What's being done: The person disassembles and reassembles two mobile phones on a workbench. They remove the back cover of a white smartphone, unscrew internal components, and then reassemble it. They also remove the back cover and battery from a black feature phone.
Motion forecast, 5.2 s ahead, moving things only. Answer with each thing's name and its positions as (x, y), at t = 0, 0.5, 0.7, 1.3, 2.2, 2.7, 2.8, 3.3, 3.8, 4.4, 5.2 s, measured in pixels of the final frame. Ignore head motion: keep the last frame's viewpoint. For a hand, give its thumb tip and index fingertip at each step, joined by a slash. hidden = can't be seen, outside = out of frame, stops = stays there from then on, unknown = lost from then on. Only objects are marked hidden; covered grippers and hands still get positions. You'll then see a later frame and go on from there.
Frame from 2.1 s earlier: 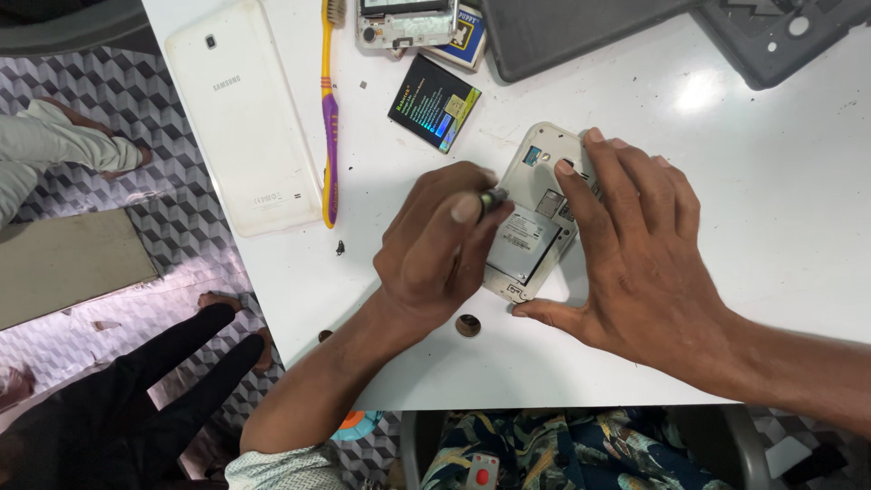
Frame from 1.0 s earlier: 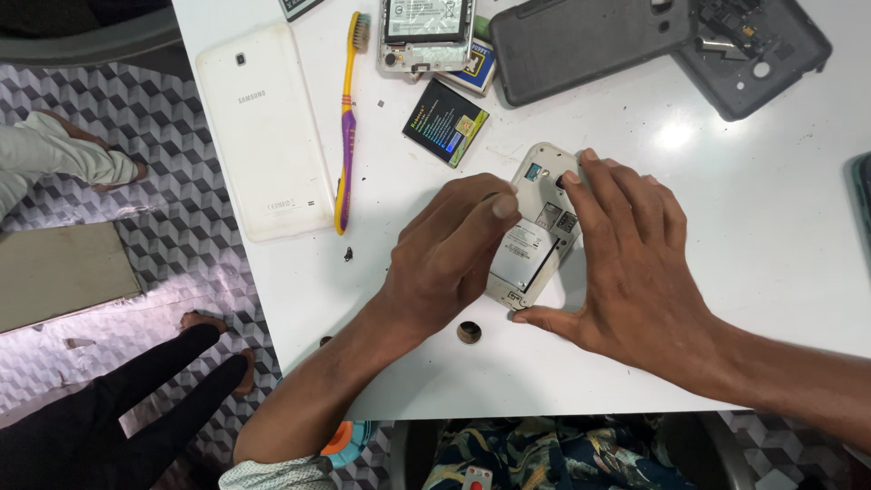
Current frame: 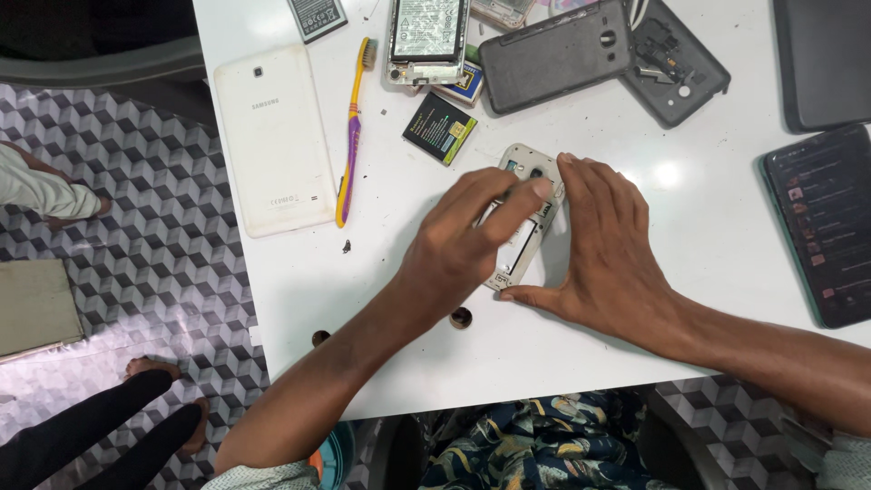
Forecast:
green and black screwdriver: hidden (484, 183) (482, 182) (478, 181) (428, 173) (460, 181) (462, 180) (475, 189) (490, 176) (496, 180) (412, 185)
left hand: (506, 208)/(531, 184) (494, 193)/(476, 162) (495, 207)/(495, 173) (492, 198)/(467, 162) (451, 194)/(384, 148) (472, 200)/(437, 157) (474, 200)/(439, 157) (484, 207)/(464, 167) (503, 202)/(494, 169) (498, 204)/(499, 168) (505, 194)/(487, 156)
right hand: (509, 308)/(563, 167) (508, 308)/(558, 171) (509, 308)/(557, 173) (510, 308)/(558, 169) (534, 307)/(579, 157) (528, 299)/(573, 158) (528, 300)/(572, 157) (531, 300)/(572, 156) (527, 307)/(575, 157) stops

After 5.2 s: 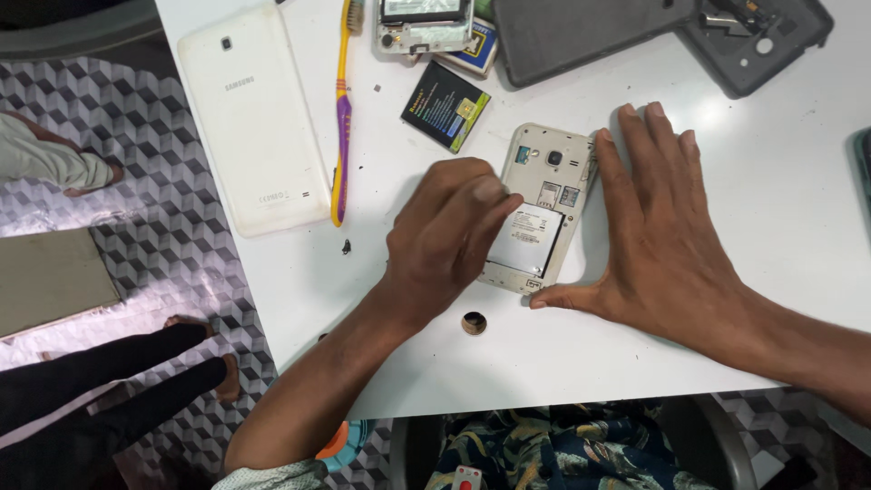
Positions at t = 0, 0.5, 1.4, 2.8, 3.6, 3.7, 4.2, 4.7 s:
white smartphone without back cover: (539, 210) (534, 206) (526, 223) (548, 224) (552, 200) (551, 200) (554, 201) (560, 201)
green and black screwdriver: (403, 204) (335, 211) (347, 328) (406, 235) (458, 277) (459, 279) (473, 285) (506, 292)
left hand: (520, 200)/(496, 167) (394, 225)/(252, 201) (375, 325)/(286, 333) (433, 237)/(359, 218) (475, 283)/(433, 270) (477, 282)/(434, 274) (492, 285)/(468, 280) (521, 283)/(528, 296)
right hand: (541, 315)/(607, 144) (540, 313)/(606, 145) (541, 281)/(597, 162) (577, 277)/(572, 182) (615, 233)/(578, 160) (613, 237)/(577, 161) (563, 292)/(576, 163) (554, 290)/(588, 163)

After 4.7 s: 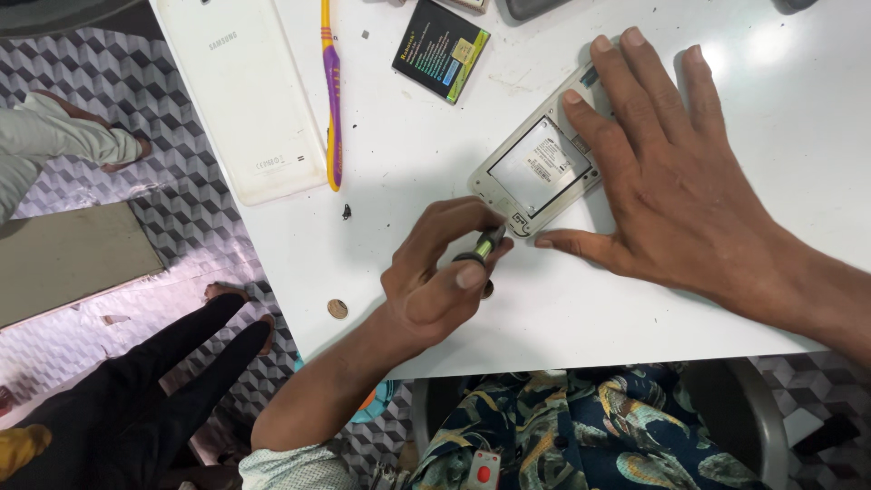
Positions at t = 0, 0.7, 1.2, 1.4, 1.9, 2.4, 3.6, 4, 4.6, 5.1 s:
green and black screwdriver: (485, 249) (478, 239) (494, 247) (451, 236) (435, 220) (454, 233) (483, 235) (472, 207) (438, 178) (393, 165)
left hand: (508, 241)/(496, 249) (489, 240)/(478, 231) (506, 252)/(501, 259) (480, 234)/(431, 223) (470, 222)/(398, 213) (478, 227)/(448, 235) (495, 247)/(498, 251) (493, 219)/(458, 198) (448, 201)/(407, 150) (421, 179)/(336, 137)
right hand: (547, 248)/(582, 105) (546, 238)/(584, 105) (547, 237)/(584, 103) (545, 239)/(580, 104) (547, 239)/(579, 102) (546, 240)/(578, 102) (542, 237)/(577, 100) (544, 232)/(580, 101) (544, 231)/(572, 101) (552, 228)/(557, 107)

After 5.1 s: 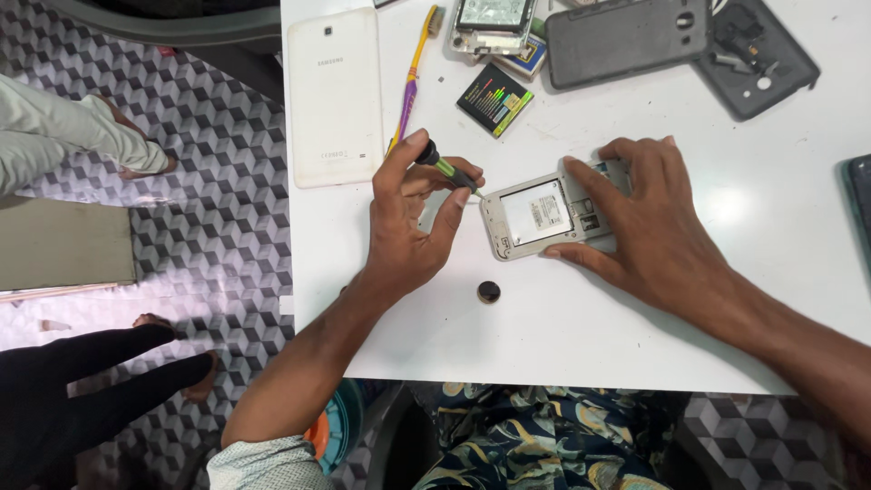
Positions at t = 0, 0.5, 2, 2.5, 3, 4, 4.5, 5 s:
white smartphone without back cover: (558, 208) (553, 207) (558, 207) (558, 207) (553, 197) (545, 198) stops
green and black screwdriver: (450, 171) (457, 170) (479, 180) (466, 165) (430, 170) (439, 175) (491, 208) (498, 205)
left hand: (464, 193)/(422, 135) (470, 193)/(431, 134) (495, 207)/(471, 155) (476, 183)/(449, 127) (449, 185)/(400, 155) (459, 191)/(409, 162) (503, 230)/(480, 191) (509, 226)/(494, 191)
right hand: (554, 263)/(572, 168) (556, 266)/(575, 168) (556, 266)/(575, 166) (580, 257)/(591, 162) (583, 267)/(602, 155) (566, 289)/(604, 200) (568, 286)/(603, 192) (567, 283)/(602, 189)

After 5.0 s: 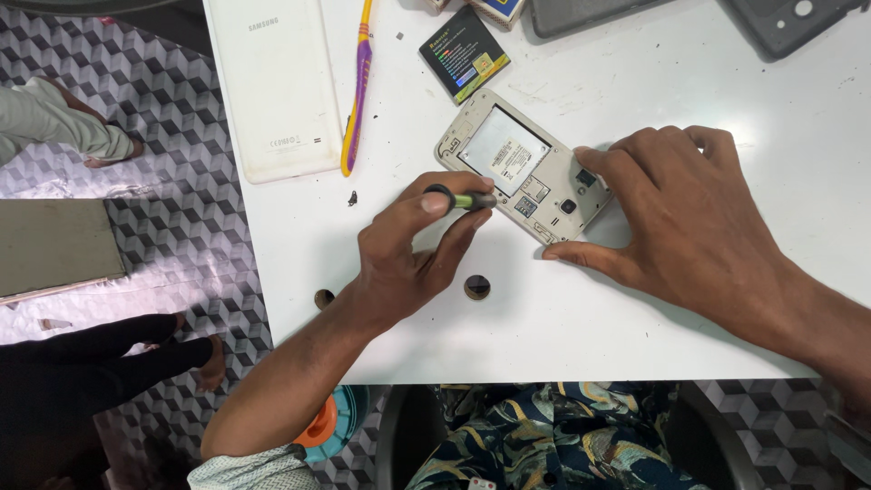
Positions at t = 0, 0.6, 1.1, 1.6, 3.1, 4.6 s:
green and black screwdriver: (465, 200) (460, 193) (459, 192) (458, 191) (484, 183) (492, 196)
left hand: (485, 219)/(453, 190) (474, 208)/(435, 183) (471, 206)/(436, 182) (469, 207)/(438, 178) (500, 199)/(465, 171) (499, 208)/(489, 185)

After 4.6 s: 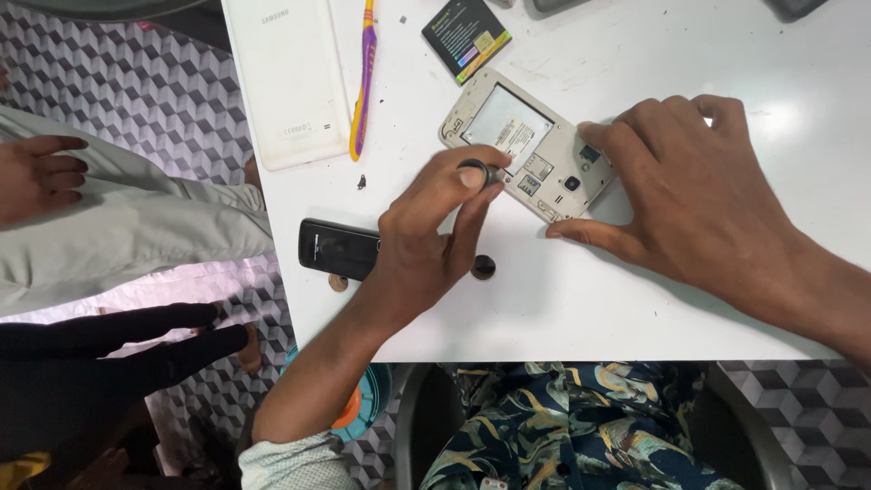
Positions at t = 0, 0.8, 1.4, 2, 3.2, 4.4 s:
white smartphone without back cover: (528, 147) (528, 145) (528, 145) (529, 147) (532, 143) (530, 175)
green and black screwdriver: (487, 173) (479, 163) (489, 168) (486, 175) (510, 171) (390, 106)
left hand: (497, 186)/(480, 159) (504, 178)/(469, 148) (503, 187)/(478, 165) (487, 194)/(477, 171) (515, 191)/(510, 168) (412, 113)/(381, 79)
right hand: (563, 246)/(600, 135) (565, 243)/(603, 133) (564, 246)/(604, 135) (565, 247)/(605, 136) (563, 249)/(607, 135) (588, 238)/(583, 125)

